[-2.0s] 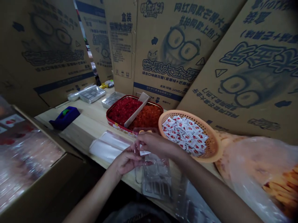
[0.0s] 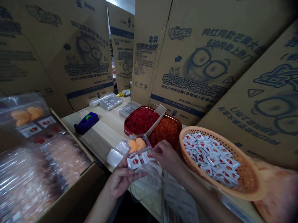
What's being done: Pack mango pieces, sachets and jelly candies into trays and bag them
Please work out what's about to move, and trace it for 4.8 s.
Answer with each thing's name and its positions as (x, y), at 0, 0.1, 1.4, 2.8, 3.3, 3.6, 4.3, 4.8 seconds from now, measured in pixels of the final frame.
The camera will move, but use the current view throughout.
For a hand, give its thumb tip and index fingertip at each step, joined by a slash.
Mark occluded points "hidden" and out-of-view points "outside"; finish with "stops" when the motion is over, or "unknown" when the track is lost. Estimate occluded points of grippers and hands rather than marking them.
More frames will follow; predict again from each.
clear plastic compartment tray: (142, 166) (139, 161) (129, 151) (129, 148) (127, 149) (127, 149) (130, 153) (129, 159)
white and red sachet: (135, 162) (131, 162) (122, 151) (122, 150) (121, 150) (122, 150) (123, 152) (121, 160)
white and red sachet: (149, 157) (145, 157) (132, 143) (132, 142) (131, 143) (131, 142) (132, 145) (133, 152)
dark and red jelly candy: hidden hidden hidden (134, 157) (134, 156) (134, 157) (135, 160) (134, 170)
red jelly candy: hidden hidden hidden hidden hidden (131, 155) (129, 166) (127, 177)
small red jelly candies: hidden hidden hidden hidden hidden hidden (143, 151) (141, 165)
left hand: (132, 173)/(131, 147) (129, 173)/(128, 148) (122, 157)/(117, 141) (123, 156)/(118, 141) (122, 156)/(117, 140) (123, 157)/(118, 140) (123, 160)/(119, 142) (121, 168)/(118, 149)
right hand: (152, 149)/(156, 151) (150, 132)/(150, 133) (136, 126)/(133, 126) (147, 132)/(144, 130) (141, 129)/(141, 128) (132, 158)/(132, 156) (144, 154)/(140, 154) (152, 156)/(147, 155)

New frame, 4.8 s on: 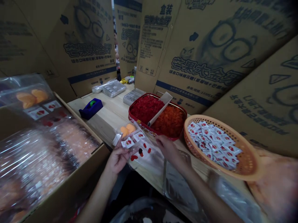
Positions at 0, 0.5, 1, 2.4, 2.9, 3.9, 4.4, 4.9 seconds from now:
clear plastic compartment tray: (135, 142) (134, 152) (140, 156) (152, 167) (159, 181) (204, 178) (207, 177) (229, 149)
clear plastic tray lid: (181, 181) (181, 181) (180, 177) (160, 169) (160, 180) (207, 178) (212, 178) (242, 151)
clear plastic bag: (150, 157) (150, 157) (150, 157) (150, 157) (150, 157) (150, 157) (144, 148) (169, 144)
white and red sachet: (128, 143) (127, 153) (132, 156) (143, 163) (152, 172) (194, 166) (199, 164) (230, 137)
white and red sachet: (139, 136) (140, 146) (146, 151) (157, 161) (165, 172) (218, 179) (223, 178) (247, 159)
dark and red jelly candy: (141, 152) (140, 166) (145, 171) (154, 182) (163, 199) (202, 197) (204, 195) (213, 155)
red jelly candy: (134, 158) (131, 171) (136, 176) (144, 184) (152, 198) (189, 190) (190, 185) (204, 142)
small red jelly candies: (147, 148) (147, 163) (153, 168) (163, 180) (173, 198) (217, 206) (219, 204) (224, 170)
left hand: (128, 151)/(125, 133) (126, 161)/(124, 141) (131, 165)/(130, 143) (137, 159)/(142, 152) (151, 178)/(153, 159) (155, 146)/(155, 144) (157, 141)/(155, 142) (170, 146)/(163, 148)
right hand: (157, 141)/(153, 140) (164, 149)/(160, 143) (174, 150)/(173, 147) (155, 145)/(155, 150) (143, 140)/(146, 137) (218, 170)/(214, 165) (224, 170)/(220, 164) (259, 154)/(254, 147)

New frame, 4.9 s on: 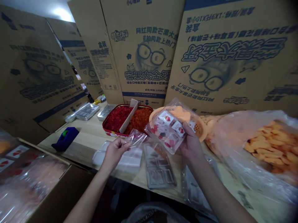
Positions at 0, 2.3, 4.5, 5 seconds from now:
clear plastic compartment tray: (169, 127) (144, 149) hidden hidden
clear plastic tray lid: (169, 126) (143, 147) hidden hidden
clear plastic bag: (131, 141) (135, 172) hidden hidden
white and red sachet: (166, 118) (136, 141) hidden hidden
white and red sachet: (179, 129) (151, 146) hidden hidden
dark and red jelly candy: (162, 136) (140, 163) hidden hidden
red jelly candy: (154, 129) (130, 161) hidden hidden
small red jelly candies: (170, 144) (150, 166) hidden hidden
left hand: (130, 143)/(127, 147) (132, 143)/(133, 141) unknown
right hand: (182, 123)/(180, 120) (153, 134)/(157, 121) (201, 151)/(197, 149) (199, 154)/(196, 153)

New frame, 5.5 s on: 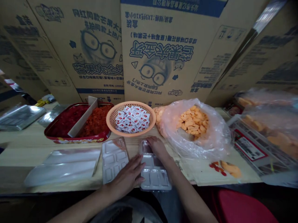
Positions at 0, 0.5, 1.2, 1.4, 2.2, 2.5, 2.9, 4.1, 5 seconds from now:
clear plastic compartment tray: (155, 166) (155, 165) (154, 170) (162, 166) (170, 161) (168, 160) (168, 162) (115, 160) (82, 161)
orange mango piece: hidden hidden hidden hidden hidden (163, 139) (160, 139) (108, 139) (71, 144)
orange mango piece: hidden hidden hidden hidden hidden hidden hidden (117, 137) (82, 140)
left hand: (141, 178)/(146, 162) (143, 177)/(147, 165) (157, 166)/(153, 153) (163, 160)/(159, 149) (173, 154)/(164, 142) (170, 155)/(162, 143) (163, 157)/(157, 144) (107, 157)/(107, 144) (73, 163)/(73, 149)
right hand: (148, 142)/(146, 141) (148, 141)/(146, 140) (188, 128)/(184, 125) (199, 127)/(194, 126) unknown

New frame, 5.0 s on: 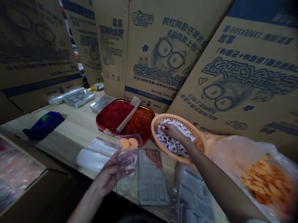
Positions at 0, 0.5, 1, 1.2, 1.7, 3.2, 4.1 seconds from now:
clear plastic compartment tray: (128, 164) (128, 169) (125, 172) (125, 172) (117, 168) (103, 157) (102, 151)
white and red sachet: hidden (127, 160) (119, 168) (117, 168) (108, 165) (92, 159) (91, 153)
white and red sachet: hidden hidden hidden (126, 154) (126, 160) (109, 150) (106, 144)
orange mango piece: (124, 144) (124, 145) (120, 148) (119, 150) (110, 147) (93, 143) (89, 140)
orange mango piece: (134, 143) hidden hidden hidden (120, 145) (103, 139) (98, 136)
left hand: (125, 165)/(123, 148) (123, 178)/(125, 151) (118, 183)/(122, 156) (116, 182)/(120, 154) (107, 178)/(107, 150) (92, 162)/(91, 149) (92, 159)/(87, 145)
right hand: (161, 130)/(161, 130) (129, 160)/(125, 162) (123, 157)/(114, 162) (128, 154)/(121, 157) (127, 156)/(126, 157) (117, 116)/(116, 117) (107, 122)/(110, 123)

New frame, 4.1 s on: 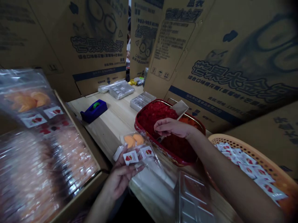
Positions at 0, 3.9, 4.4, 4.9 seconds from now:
clear plastic compartment tray: (142, 160) hidden hidden (139, 154)
white and red sachet: (147, 152) hidden hidden (145, 147)
dark jelly candy: hidden hidden (160, 119) (155, 136)
right hand: (156, 129)/(156, 130) (149, 130)/(142, 129) (160, 121)/(157, 122) (159, 118)/(157, 116)

